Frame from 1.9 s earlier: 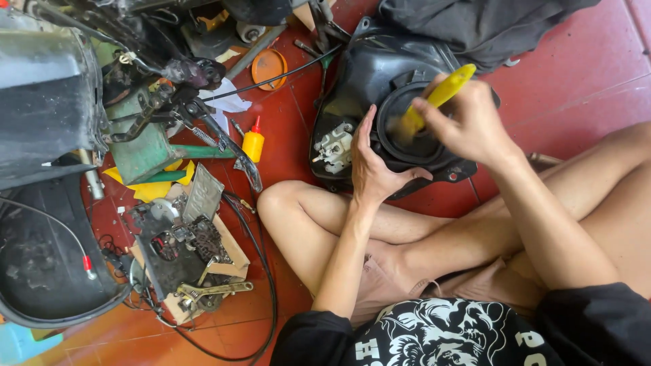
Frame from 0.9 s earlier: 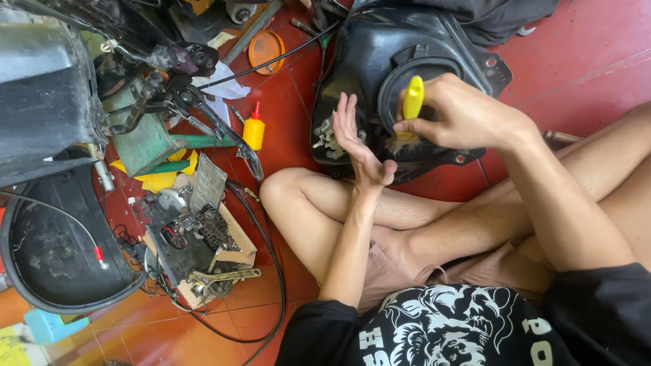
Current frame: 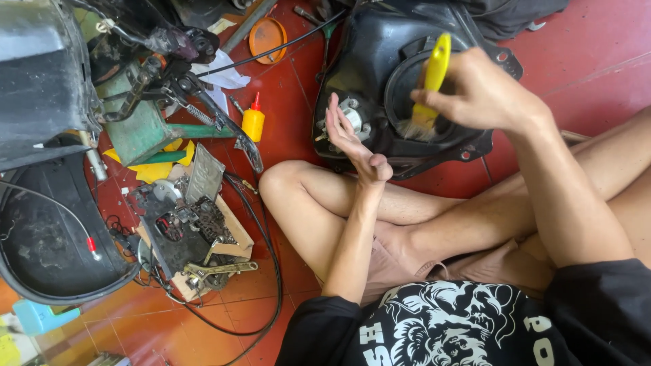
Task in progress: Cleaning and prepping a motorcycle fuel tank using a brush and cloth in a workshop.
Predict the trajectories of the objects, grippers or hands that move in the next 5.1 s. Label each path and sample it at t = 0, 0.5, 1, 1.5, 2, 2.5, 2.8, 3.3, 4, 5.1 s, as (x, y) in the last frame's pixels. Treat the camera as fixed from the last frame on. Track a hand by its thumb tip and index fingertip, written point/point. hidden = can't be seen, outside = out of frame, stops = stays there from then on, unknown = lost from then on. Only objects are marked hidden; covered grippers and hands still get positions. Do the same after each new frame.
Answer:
yellow-handled paintbrush: (430, 89) (395, 59) (426, 38) (429, 48) (435, 125) (425, 155) (432, 145) (432, 169) (422, 180) (415, 122)
left hand: (375, 160)/(331, 109) (326, 173)/(326, 132) (334, 140)/(334, 116) (334, 134)/(336, 112) (333, 130)/(339, 108) (324, 133)/(330, 110) (311, 140)/(318, 114) (305, 146)/(320, 116) (309, 142)/(321, 115) (305, 148)/(320, 122)
right hand: (422, 96)/(423, 100) (394, 71)/(397, 66) (417, 43)/(420, 40) (420, 33)/(426, 32) (434, 116)/(441, 122) (420, 144)/(428, 147) (425, 140)/(431, 144) (432, 175)/(427, 176) (430, 186)/(421, 183) (426, 126)/(409, 117)

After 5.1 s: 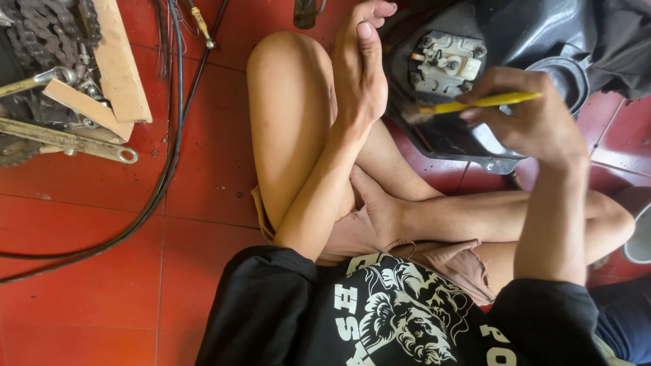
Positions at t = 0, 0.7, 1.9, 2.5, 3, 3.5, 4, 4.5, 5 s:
yellow-handled paintbrush: (468, 106) outside outside (557, 43) (577, 35) outside outside (635, 86) (641, 101)
left hand: (367, 27)/(390, 10) (446, 87)/(399, 26) (440, 87)/(398, 27) (441, 85)/(396, 24) (438, 83)/(396, 21) (435, 69)/(398, 16) (415, 44)/outside (415, 37)/outside (431, 39)/outside
right hand: (471, 117)/(470, 97) outside outside (551, 43)/(565, 35) (587, 29)/(603, 21) outside outside outside/(644, 77) outside

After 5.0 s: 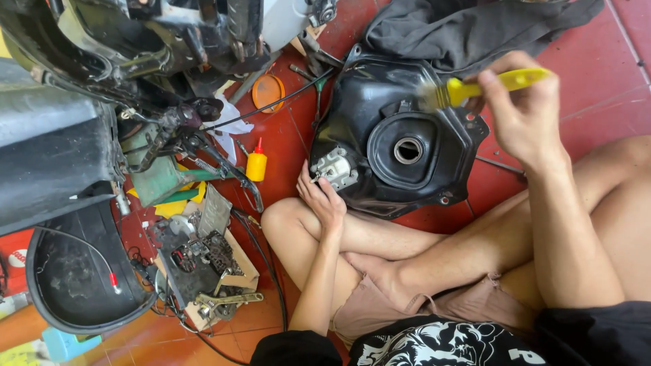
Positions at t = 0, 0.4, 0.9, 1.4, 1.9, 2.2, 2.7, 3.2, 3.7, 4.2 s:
yellow-handled paintbrush: (482, 87) (413, 134) (439, 126) (503, 97) (494, 92) (501, 87) (528, 119) (445, 187) (502, 202) (470, 211)
black rubber filler-neck collar: (406, 150) (406, 150) (406, 150) (406, 150) (406, 150) (406, 150) (404, 156) (406, 148) (401, 138) (398, 142)
left hand: (324, 178)/(310, 161) (320, 180)/(304, 164) (317, 183)/(301, 167) (319, 183)/(297, 170) (382, 191)/(381, 170) (405, 208)/(396, 181) (400, 174)/(395, 175) (397, 158)/(396, 158) (396, 151)/(388, 156) (402, 159)/(398, 153)
right hand: (497, 67)/(493, 70) (427, 143)/(415, 134) (448, 128)/(445, 121) (499, 102)/(499, 95) (523, 81)/(542, 62) (542, 75)/(566, 58) (549, 116)/(558, 93) (442, 179)/(449, 182) (505, 189)/(521, 204) (475, 203)/(486, 217)

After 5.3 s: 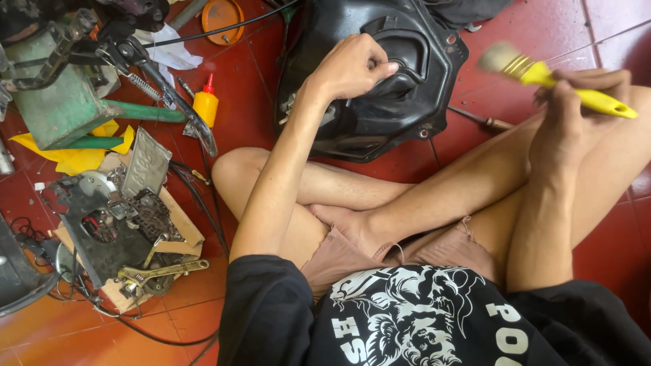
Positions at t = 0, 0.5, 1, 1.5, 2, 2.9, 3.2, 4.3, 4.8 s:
yellow-handled paintbrush: (555, 84) (540, 95) (588, 70) (562, 58) (494, 87) (522, 78) (533, 60) (559, 42) (530, 86)
black rubber filler-neck collar: (392, 57) (394, 57) (394, 67) (394, 67) (398, 61) (403, 59) stops
left hand: (390, 70)/(376, 79) (393, 67)/(384, 76) (408, 86)/(392, 89) (425, 81)/(410, 96) (422, 79)/(413, 96) stops
right hand: (547, 87)/(566, 90) (528, 94)/(543, 96) (598, 68)/(613, 71) (572, 57)/(587, 61) (494, 89)/(507, 81) (526, 71)/(532, 70) (537, 55)/(540, 54) (557, 48)/(565, 39) (533, 81)/(534, 78)

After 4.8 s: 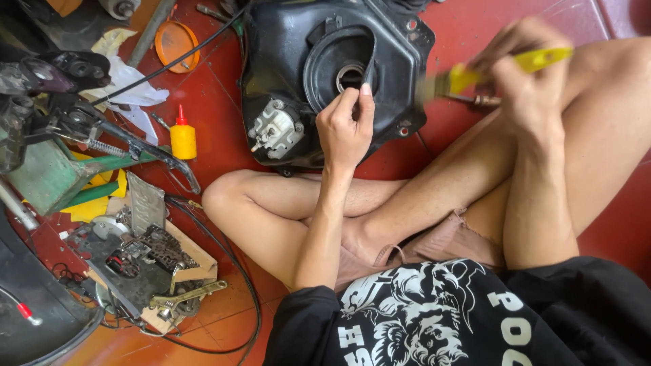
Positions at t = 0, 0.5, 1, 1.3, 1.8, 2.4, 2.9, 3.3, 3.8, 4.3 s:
yellow-handled paintbrush: (490, 73) (513, 76) (446, 139) (429, 141) (406, 142) (455, 121) (408, 167) (433, 143) (332, 186) (336, 180)
black motorcycle fuel tank: (334, 77) (334, 77) (333, 74) (323, 70) (325, 76) (328, 78) (341, 77) (327, 85) (345, 44) (339, 33)
black rubber filler-neck collar: (341, 72) (340, 70) (336, 65) (318, 56) (317, 57) (312, 69) (327, 68) (315, 74) stops
left hand: (366, 90)/(364, 112) (364, 88)/(362, 112) (358, 79)/(359, 102) (345, 60)/(351, 80) (349, 61)/(348, 80) (353, 62)/(356, 71) (371, 59)/(369, 60) (299, 110)/(310, 115) (241, 125)/(248, 120) (258, 114)/(263, 115)
right hand: (494, 66)/(493, 64) (511, 63)/(524, 58) (462, 132)/(460, 129) (438, 144)/(440, 139) (416, 146)/(414, 145) (450, 127)/(453, 124) (414, 169)/(404, 167) (434, 149)/(424, 142) (345, 195)/(333, 191) (346, 185)/(339, 186)

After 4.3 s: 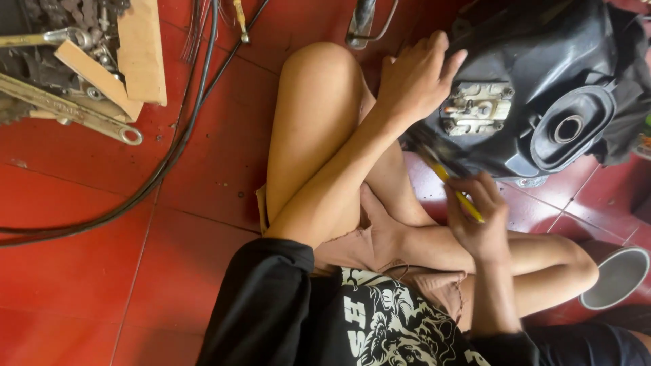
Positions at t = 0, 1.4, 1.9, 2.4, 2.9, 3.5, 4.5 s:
yellow-handled paintbrush: (448, 180) (546, 160) (508, 195) (515, 187) (498, 105) (645, 110) (582, 209)
black motorcycle fuel tank: (521, 89) (521, 86) (539, 80) (533, 91) (530, 91) (544, 101) (566, 100)
left hand: (461, 56)/(440, 54) (461, 62)/(437, 40) (473, 67)/(446, 37) (468, 66)/(439, 40) (397, 26)/(408, 24) (467, 64)/(447, 44) (493, 79)/(487, 37)
right hand: (449, 191)/(450, 188) (547, 158)/(551, 174) (516, 191)/(519, 198) (519, 180)/(515, 189) (504, 104)/(499, 114) (649, 110)/(642, 126) (586, 208)/(588, 215)

